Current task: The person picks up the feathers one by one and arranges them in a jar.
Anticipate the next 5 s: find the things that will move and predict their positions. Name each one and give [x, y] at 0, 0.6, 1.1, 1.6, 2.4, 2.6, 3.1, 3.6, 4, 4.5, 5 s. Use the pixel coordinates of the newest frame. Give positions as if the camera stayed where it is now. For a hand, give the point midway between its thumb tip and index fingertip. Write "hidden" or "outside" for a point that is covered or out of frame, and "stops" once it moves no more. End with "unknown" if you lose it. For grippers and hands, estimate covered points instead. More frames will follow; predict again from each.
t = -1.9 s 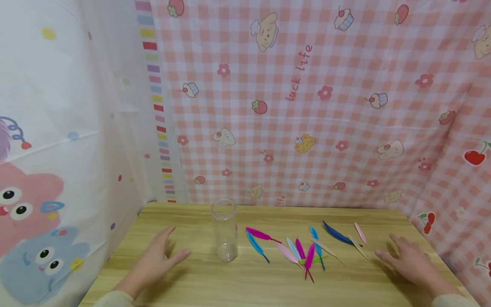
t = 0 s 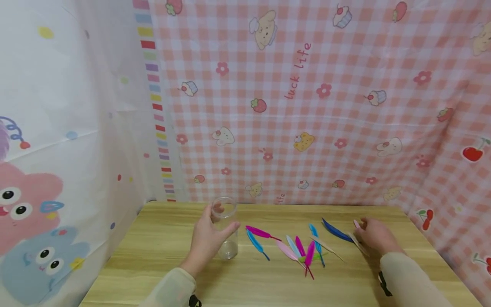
small pale pink feather: [357, 224] hidden hidden [335, 205] [286, 202] [276, 200] [250, 198] hidden hidden hidden hidden
right hand: [352, 221] [347, 225] [350, 210] [329, 198] [287, 196] [277, 195] [257, 195] [240, 204] [242, 210] [251, 216] [280, 226]

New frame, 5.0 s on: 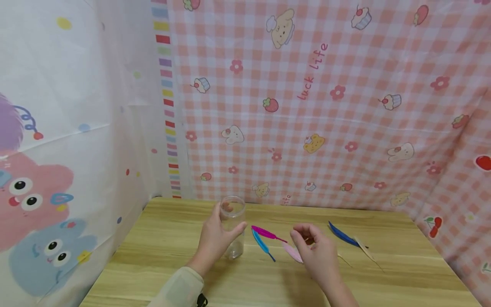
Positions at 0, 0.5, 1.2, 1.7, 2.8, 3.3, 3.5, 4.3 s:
cream feather: [365, 250] [365, 250] [365, 250] hidden [327, 225] [277, 205] [263, 201] [237, 194]
right hand: [289, 227] [327, 239] [376, 243] [356, 242] [321, 218] [279, 202] [267, 197] [239, 189]

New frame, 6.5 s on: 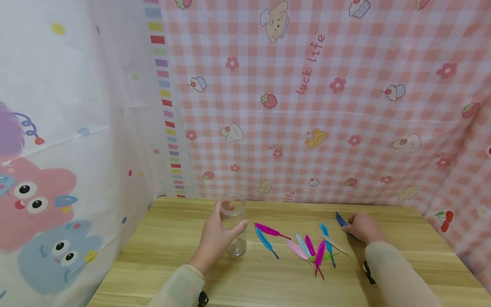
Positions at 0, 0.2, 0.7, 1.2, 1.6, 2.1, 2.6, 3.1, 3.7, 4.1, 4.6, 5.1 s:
dark blue feather: [343, 223] [342, 221] [331, 208] [279, 187] [251, 193] [237, 242] stops
cream feather: [335, 244] [335, 244] [335, 244] [335, 244] [335, 244] [335, 244] [335, 244] [335, 244] [325, 241] [311, 223] [283, 210] [238, 202]
right hand: [341, 223] [339, 224] [326, 203] [281, 185] [250, 192] [253, 203] [311, 217] [324, 237] [323, 237] [309, 225] [280, 212] [250, 199]

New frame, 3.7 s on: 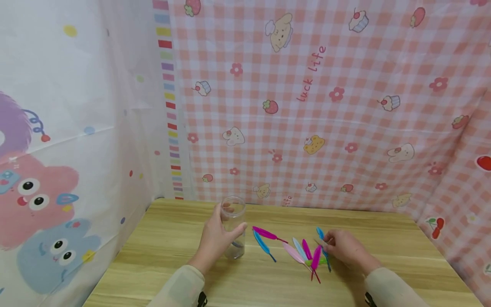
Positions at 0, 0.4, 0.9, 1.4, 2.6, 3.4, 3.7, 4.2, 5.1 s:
cream feather: [323, 244] [311, 225] [285, 212] [244, 203] hidden hidden hidden hidden hidden
turquoise feather: [324, 245] [324, 245] [324, 245] [324, 245] [324, 245] [322, 242] [324, 238] [311, 223] [271, 192]
right hand: [319, 240] [307, 229] [280, 215] [251, 201] [321, 225] [316, 232] [315, 228] [305, 213] [276, 193]

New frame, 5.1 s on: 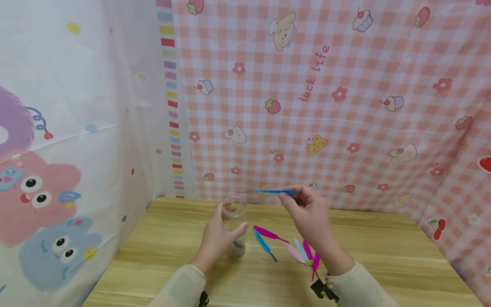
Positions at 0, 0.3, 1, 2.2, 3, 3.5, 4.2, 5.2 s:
turquoise feather: [275, 192] [264, 197] hidden hidden hidden hidden hidden hidden
magenta feather: [316, 261] [316, 261] hidden [314, 253] [282, 217] [262, 200] [237, 225] [237, 225]
right hand: [278, 193] [271, 196] [269, 202] [310, 243] [288, 208] [272, 198] [260, 204] [321, 251]

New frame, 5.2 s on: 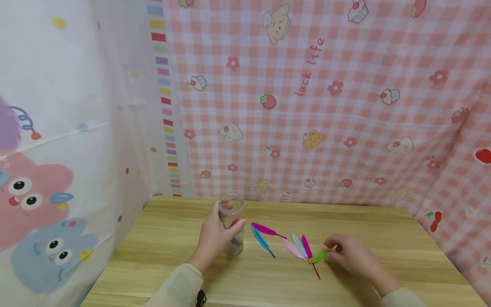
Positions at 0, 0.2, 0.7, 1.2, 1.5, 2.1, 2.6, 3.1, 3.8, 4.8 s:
lime green feather: [319, 257] [319, 258] [316, 261] [307, 241] [302, 229] [253, 194] [243, 204] [235, 261] [226, 280] [245, 185]
right hand: [319, 247] [313, 256] [309, 258] [307, 250] [300, 221] [258, 193] [251, 200] [244, 223] [228, 275] [244, 188]

